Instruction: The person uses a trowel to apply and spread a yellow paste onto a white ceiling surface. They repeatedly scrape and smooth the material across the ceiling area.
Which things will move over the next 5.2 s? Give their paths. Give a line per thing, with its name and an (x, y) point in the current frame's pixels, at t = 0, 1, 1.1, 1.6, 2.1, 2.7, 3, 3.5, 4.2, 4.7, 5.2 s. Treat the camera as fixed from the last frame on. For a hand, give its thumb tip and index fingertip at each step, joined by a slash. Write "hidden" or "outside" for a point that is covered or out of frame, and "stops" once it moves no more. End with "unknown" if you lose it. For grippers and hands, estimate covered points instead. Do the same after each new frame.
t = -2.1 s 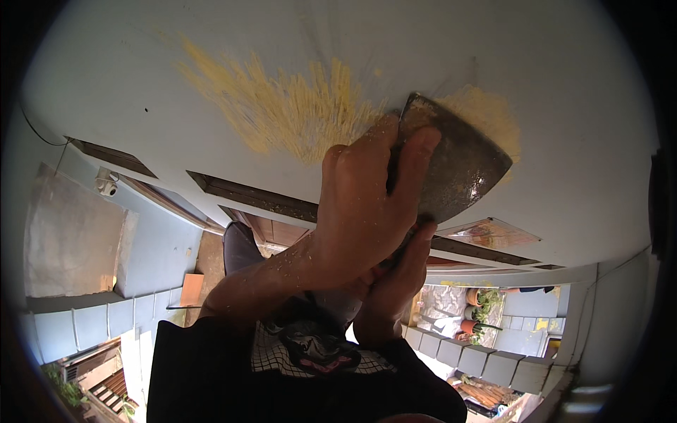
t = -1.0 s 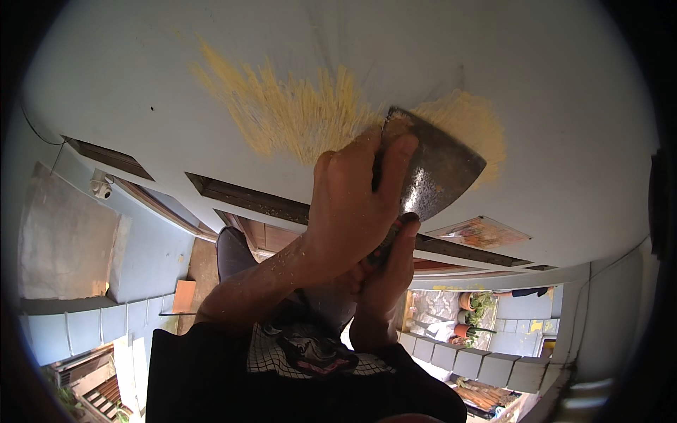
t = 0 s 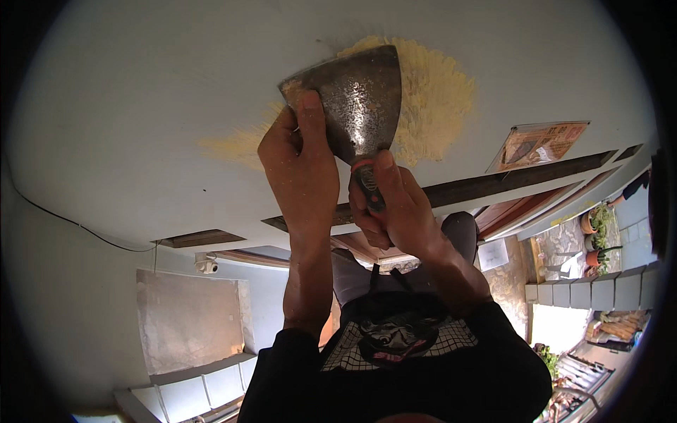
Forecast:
metal putty scraper with red and black handle: (358, 125) (400, 179) (401, 181) (414, 180) (415, 167) (405, 186) (405, 194) (358, 193) (341, 188) (315, 170) (341, 185)
left hand: (312, 104)/(332, 136) (362, 166)/(375, 183) (366, 165)/(376, 184) (379, 168)/(389, 175) (374, 157)/(379, 180) (368, 174)/(375, 191) (373, 183)/(379, 199) (321, 179)/(339, 190) (294, 171)/(311, 191) (278, 165)/(297, 184) (299, 172)/(313, 186)
right hand: (389, 155)/(359, 210) (420, 192)/(398, 231) (422, 192)/(399, 230) (438, 199)/(405, 232) (440, 194)/(404, 220) (426, 201)/(398, 233) (422, 207)/(399, 242) (374, 201)/(363, 236) (346, 239)/(342, 232) (340, 192)/(328, 226) (359, 203)/(344, 239)

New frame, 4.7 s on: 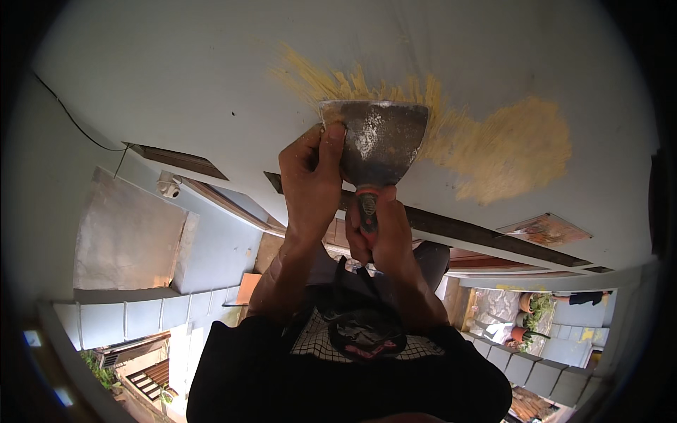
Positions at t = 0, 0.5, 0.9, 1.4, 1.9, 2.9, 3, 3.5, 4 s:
metal putty scraper with red and black handle: (373, 159) (390, 187) (402, 186) (386, 190) (360, 152) (381, 159) (397, 174) (405, 173) (418, 129)
left hand: (341, 133)/(349, 163) (357, 152)/(361, 173) (372, 156)/(370, 174) (354, 152)/(360, 171) (325, 121)/(335, 148) (350, 130)/(356, 154) (362, 129)/(367, 149) (372, 124)/(369, 154) (384, 96)/(384, 139)
right hand: (387, 193)/(351, 219) (395, 210)/(362, 238) (414, 213)/(368, 242) (403, 206)/(360, 241) (385, 181)/(339, 223) (401, 194)/(352, 227) (413, 197)/(360, 235) (421, 189)/(372, 232) (442, 174)/(387, 214)

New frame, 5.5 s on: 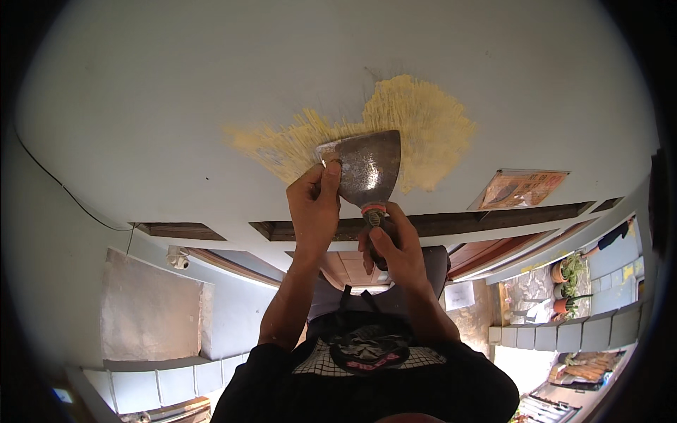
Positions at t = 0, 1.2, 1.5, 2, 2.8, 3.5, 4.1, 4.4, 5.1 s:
metal putty scraper with red and black handle: (368, 182) (390, 194) (415, 183) (424, 177) (404, 178) (395, 175) (363, 187) (409, 175) (384, 180)
left hand: (333, 160)/(341, 186) (309, 188)/(316, 183) (277, 131)/(262, 106) (270, 124)/(260, 102) stops
right hand: (377, 222)/(367, 211) (475, 179)/(459, 200) (485, 202)/(484, 230) (478, 168)/(477, 205) (482, 151)/(480, 190) (459, 137)/(461, 176) (426, 149)/(427, 182) (489, 174)/(483, 210) (453, 173)/(456, 202)

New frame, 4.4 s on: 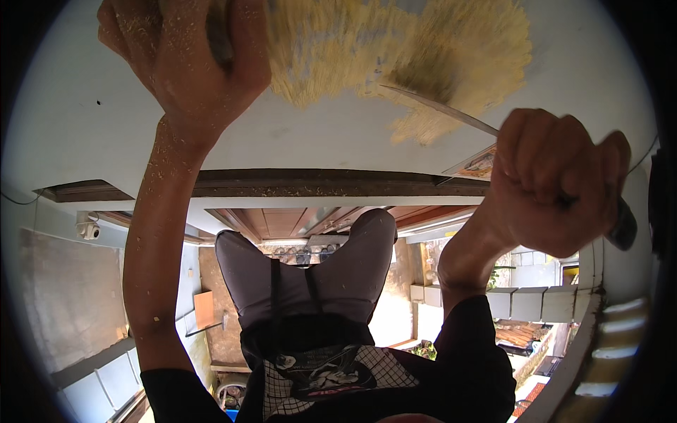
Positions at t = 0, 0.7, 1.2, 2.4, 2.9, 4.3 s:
metal putty scraper with red and black handle: (471, 121) (444, 118) (450, 114) (427, 102) (441, 104) (443, 100)
right hand: (611, 165)/(580, 200) (583, 148)/(553, 182) (591, 139)/(561, 172) (596, 104)/(565, 156) (605, 100)/(557, 152) (620, 102)/(573, 150)

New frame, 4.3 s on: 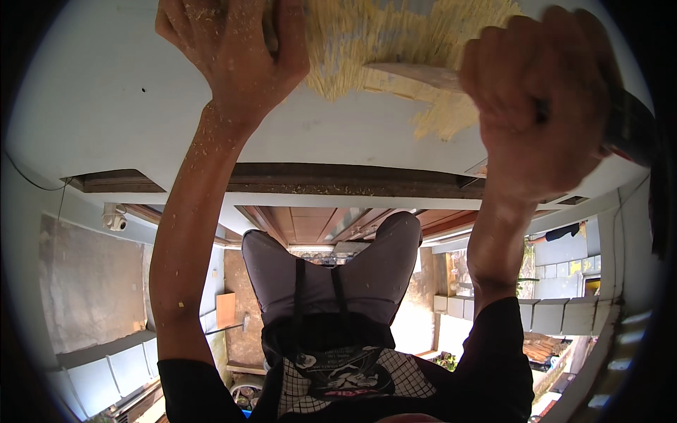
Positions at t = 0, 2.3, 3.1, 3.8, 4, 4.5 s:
metal putty scraper with red and black handle: (446, 79) (484, 110) (470, 114) (461, 113) (458, 113) (450, 112)
right hand: (596, 60)/(563, 112) (598, 131)/(572, 165) (613, 151)/(589, 179) unknown

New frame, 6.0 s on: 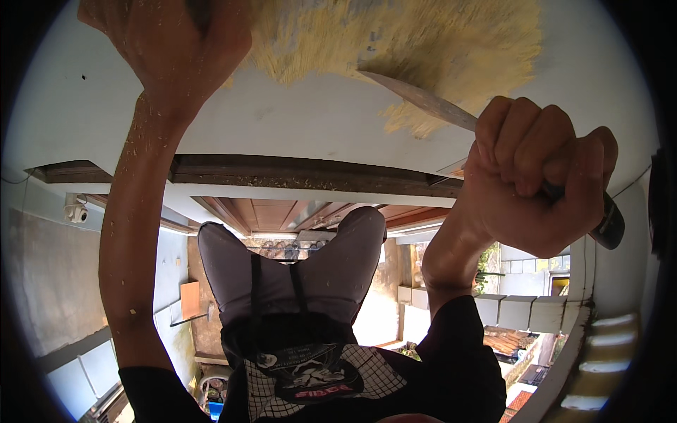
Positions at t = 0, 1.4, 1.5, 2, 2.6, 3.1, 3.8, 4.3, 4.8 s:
metal putty scraper with red and black handle: (449, 112) (390, 86) (380, 82) (376, 74) (353, 80) (321, 79) (335, 68) (373, 87) (327, 86)
right hand: (611, 165)/(582, 195) (607, 82)/(576, 163) (609, 83)/(570, 159) (610, 58)/(581, 160) unknown

